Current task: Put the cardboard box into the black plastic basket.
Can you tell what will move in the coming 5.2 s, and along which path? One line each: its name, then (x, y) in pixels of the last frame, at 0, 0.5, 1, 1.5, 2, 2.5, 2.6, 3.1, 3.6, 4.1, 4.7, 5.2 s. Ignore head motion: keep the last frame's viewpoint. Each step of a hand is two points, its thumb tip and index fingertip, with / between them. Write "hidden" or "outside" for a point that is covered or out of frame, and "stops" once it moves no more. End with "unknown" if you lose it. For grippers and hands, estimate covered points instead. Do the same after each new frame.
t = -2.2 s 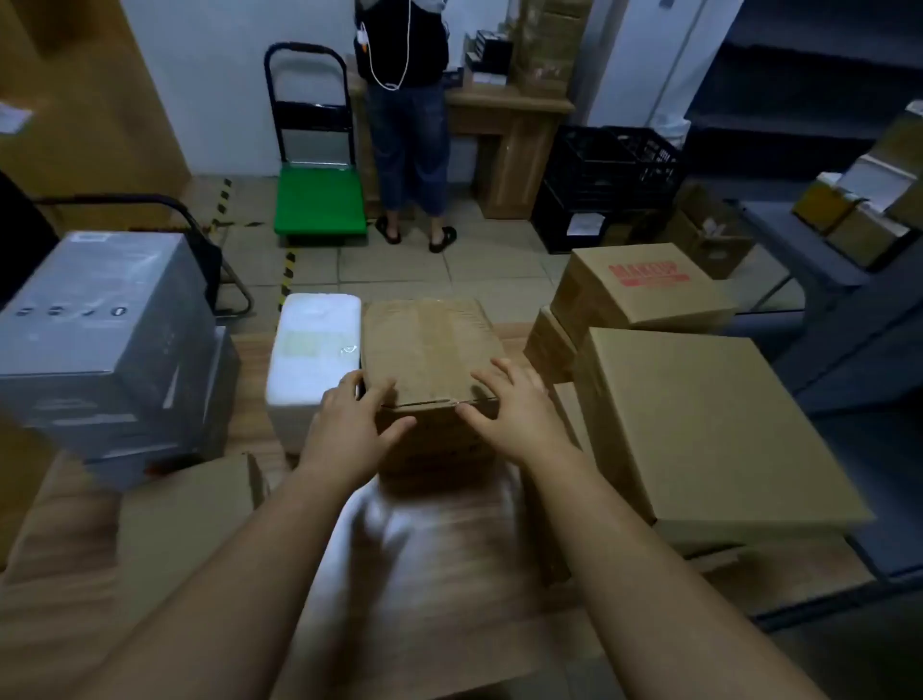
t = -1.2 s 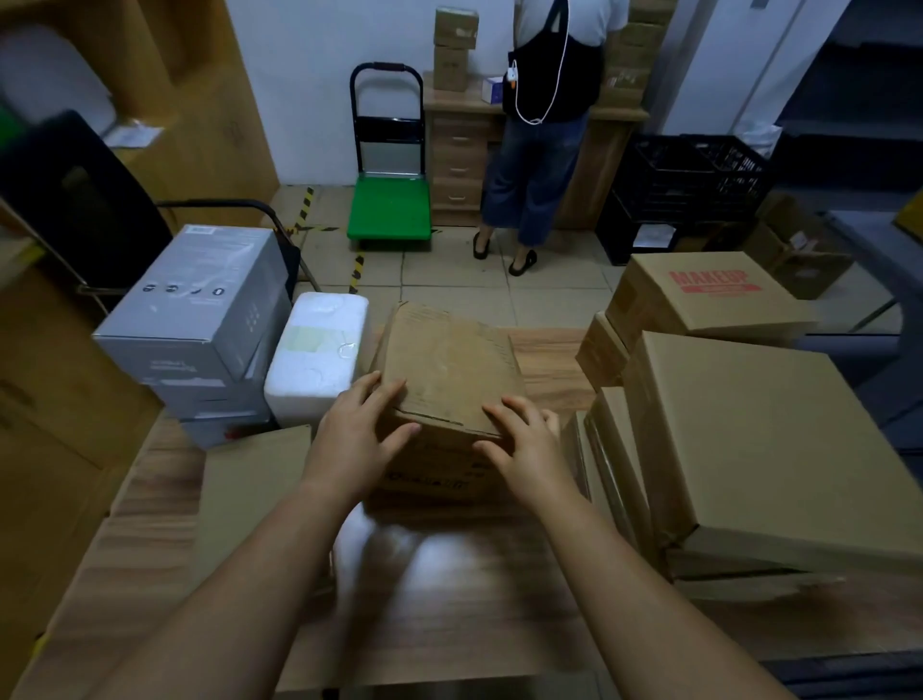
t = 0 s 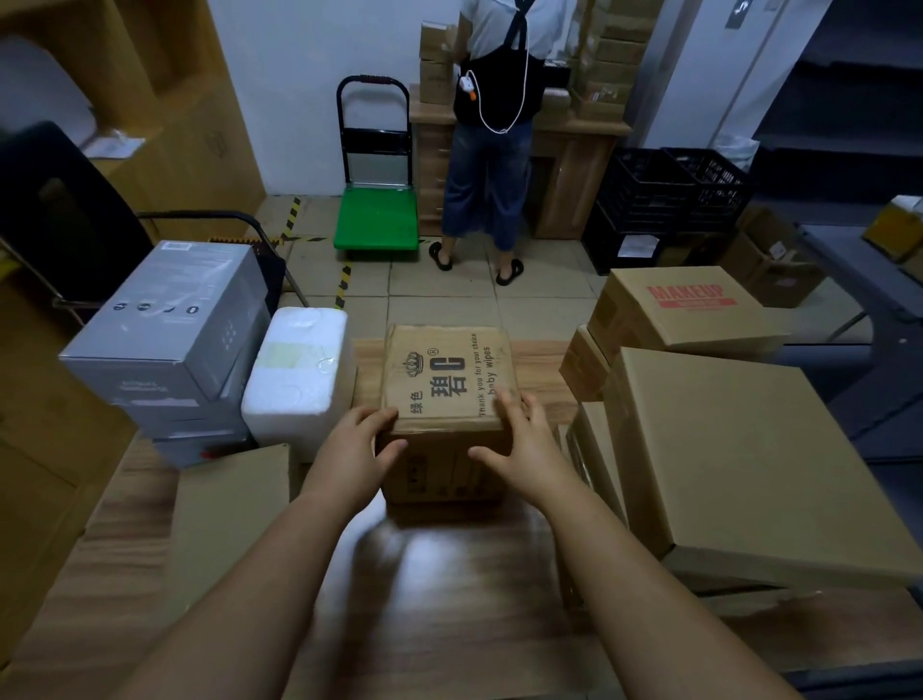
brown cardboard box with shipping label: (446, 408) (436, 391) (450, 385) (429, 411) (425, 414) (433, 335) (429, 303) (393, 220) (376, 225) (425, 229) (119, 354) hidden
left hand: (401, 439)/(392, 405) (413, 421)/(399, 366) (428, 433)/(413, 390) (400, 452)/(393, 432) (389, 460)/(357, 402) (386, 413)/(358, 339) (382, 387)/(350, 302) (340, 356)/(280, 233) (311, 378)/(235, 230) (355, 382)/(277, 228) (101, 607)/outside unknown
right hand: (471, 445)/(497, 380) (484, 436)/(497, 400) (482, 391)/(504, 402) (463, 439)/(483, 400) (451, 463)/(492, 380) (466, 421)/(495, 340) (465, 395)/(501, 303) (436, 363)/(510, 239) (422, 379)/(505, 237) (465, 377)/(581, 221) (268, 515)/(341, 285) unknown

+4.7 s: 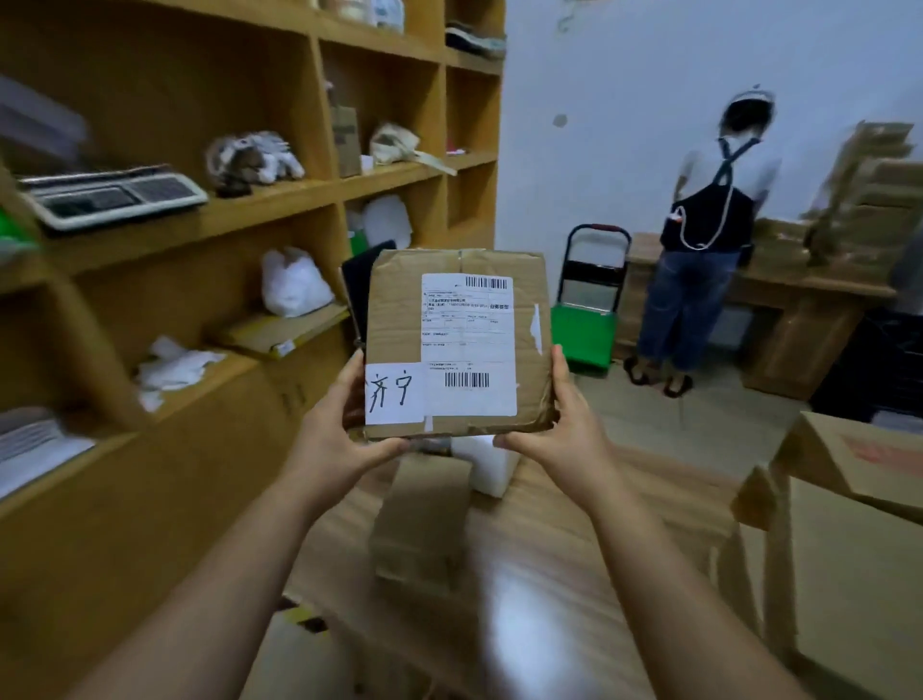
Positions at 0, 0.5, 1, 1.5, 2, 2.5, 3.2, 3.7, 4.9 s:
brown cardboard box with shipping label: (459, 343) (30, 344) outside hidden hidden hidden hidden hidden hidden
left hand: (410, 451)/(369, 349) outside outside unknown
right hand: (488, 442)/(555, 344) (119, 439)/(185, 318) outside unknown

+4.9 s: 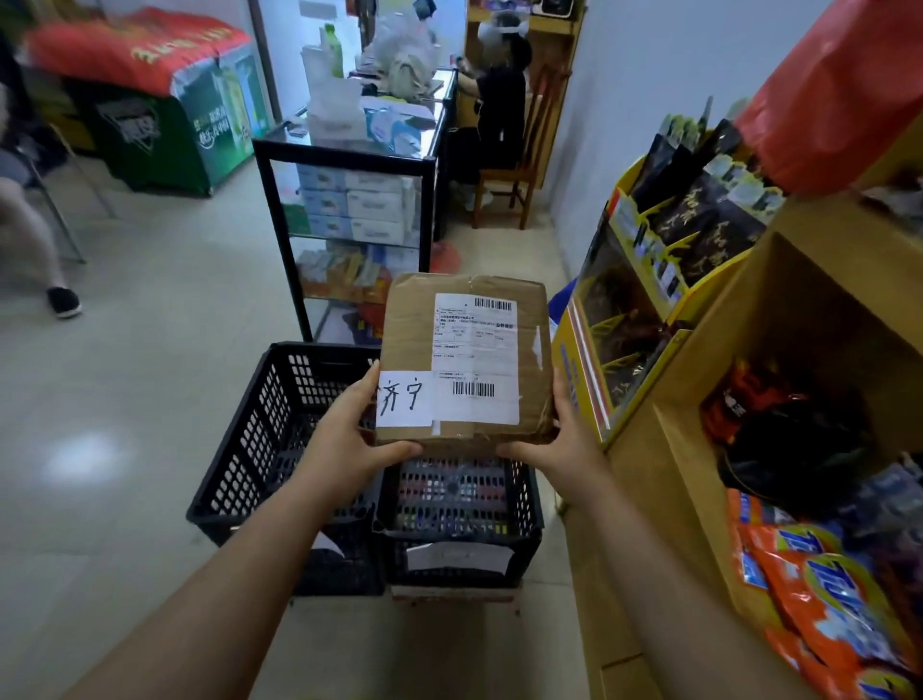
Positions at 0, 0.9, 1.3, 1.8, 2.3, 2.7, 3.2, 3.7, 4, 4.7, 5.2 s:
brown cardboard box with shipping label: (464, 362) (453, 382) (454, 401) (455, 413) (455, 421) (454, 417) stops
left hand: (417, 448)/(386, 355) (424, 422)/(413, 377) (429, 438)/(415, 400) (435, 449)/(421, 421) (435, 457)/(422, 429) (434, 453)/(421, 427) (442, 436)/(422, 422) (441, 438)/(422, 421) (440, 439)/(422, 422) (435, 389)/(429, 372) (484, 306)/(496, 276)
right hand: (491, 448)/(556, 362) (467, 424)/(504, 386) (469, 436)/(494, 404) (469, 448)/(488, 415) (468, 458)/(488, 425) (467, 452)/(488, 422) (465, 440)/(488, 420) (465, 441)/(488, 420) (465, 442)/(488, 421) (462, 397)/(470, 378) (514, 326)/(543, 304)

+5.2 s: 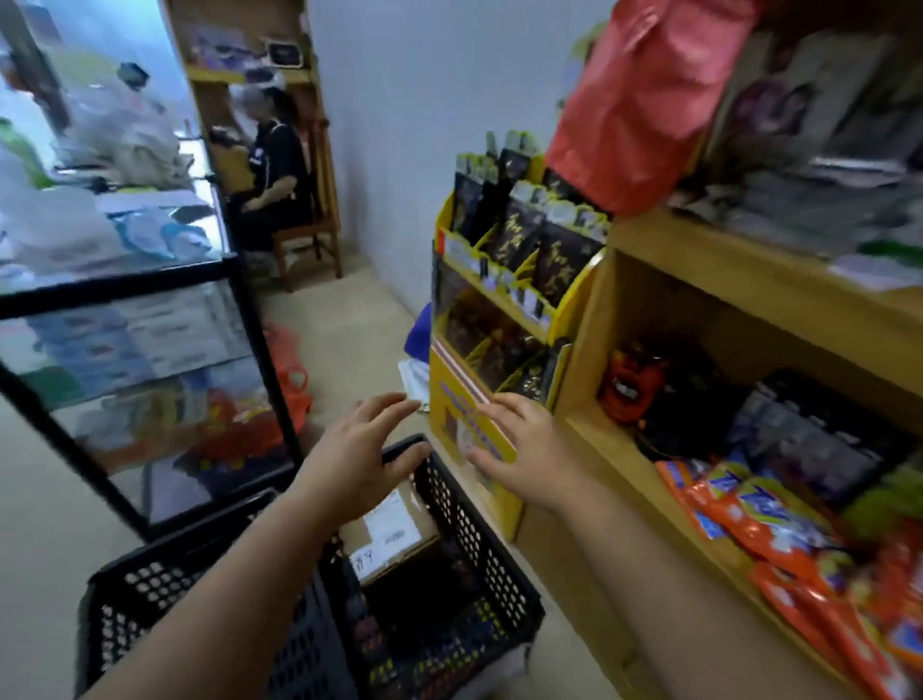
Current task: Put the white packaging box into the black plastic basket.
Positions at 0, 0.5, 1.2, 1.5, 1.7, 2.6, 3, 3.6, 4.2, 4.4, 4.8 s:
left hand: (429, 444)/(420, 398) outside unknown
right hand: (466, 446)/(476, 401) outside unknown

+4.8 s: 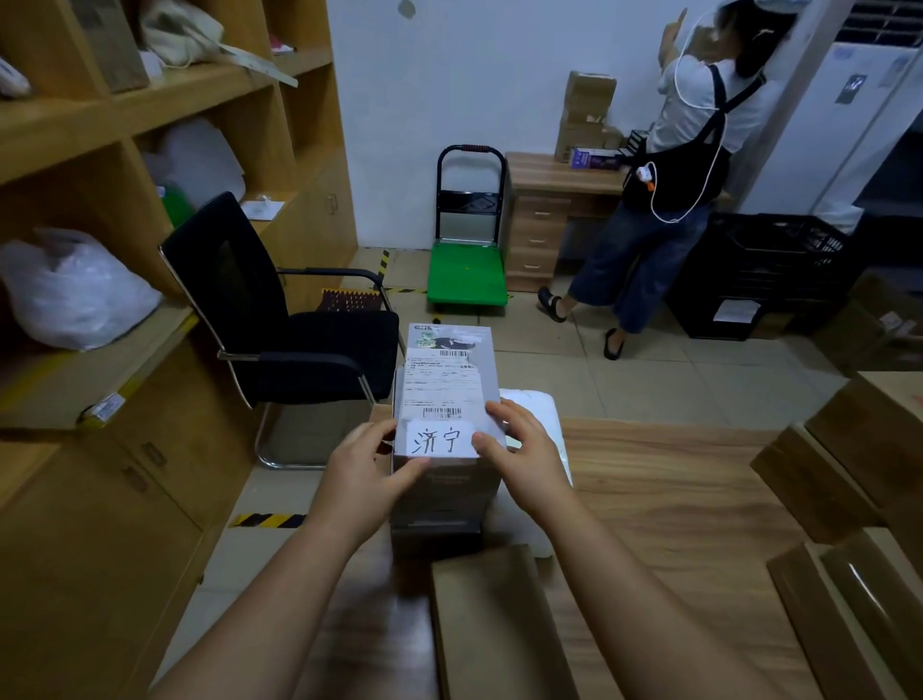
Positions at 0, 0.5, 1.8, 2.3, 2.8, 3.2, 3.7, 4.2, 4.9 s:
gray-white packaging box: (447, 401) (439, 401) (477, 239) (329, 280) hidden hidden hidden hidden hidden
left hand: (422, 455)/(401, 414) (424, 465)/(400, 398) (416, 401)/(372, 287) (320, 483)/(227, 365) unknown
right hand: (476, 435)/(485, 403) (460, 472)/(472, 406) (477, 404)/(553, 283) (396, 458)/(418, 316) unknown

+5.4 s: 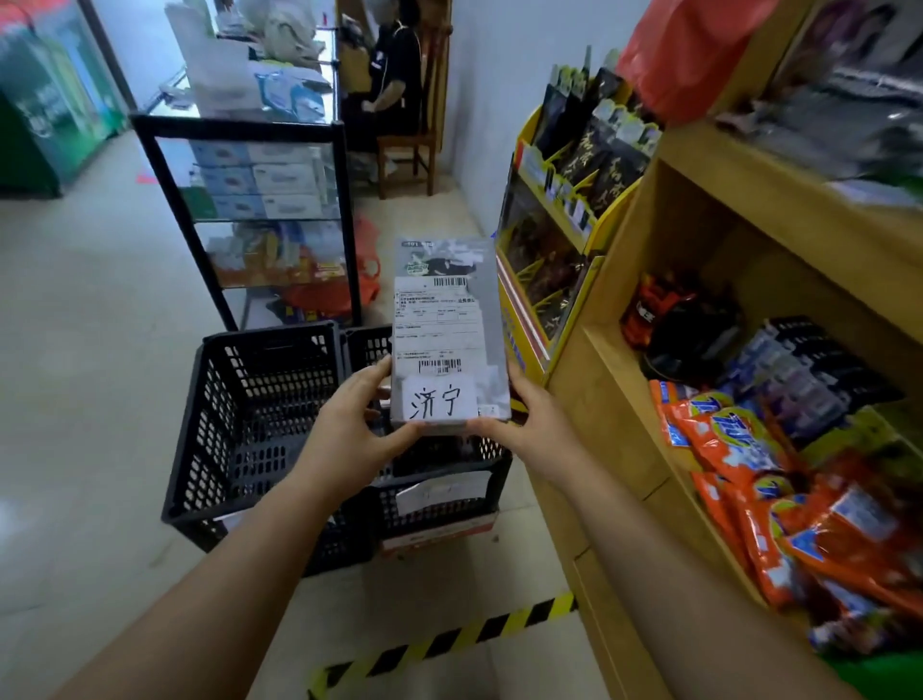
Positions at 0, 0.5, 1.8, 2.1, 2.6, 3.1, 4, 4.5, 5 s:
gray-white packaging box: (448, 333) (433, 355) (410, 400) (401, 414) (407, 416) (409, 430) stops
left hand: (422, 421)/(391, 348) (422, 417)/(395, 371) (392, 421)/(381, 408) (386, 427)/(381, 409) (401, 444)/(384, 424) (403, 450)/(387, 434) (396, 461)/(384, 433) (397, 469)/(385, 439) (395, 472)/(385, 441)
right hand: (465, 419)/(490, 348) (456, 411)/(462, 358) (423, 445)/(434, 408) (413, 457)/(424, 425) (421, 452)/(432, 422) (421, 453)/(430, 429) (424, 461)/(428, 424) (434, 465)/(429, 423) (423, 463)/(431, 427)

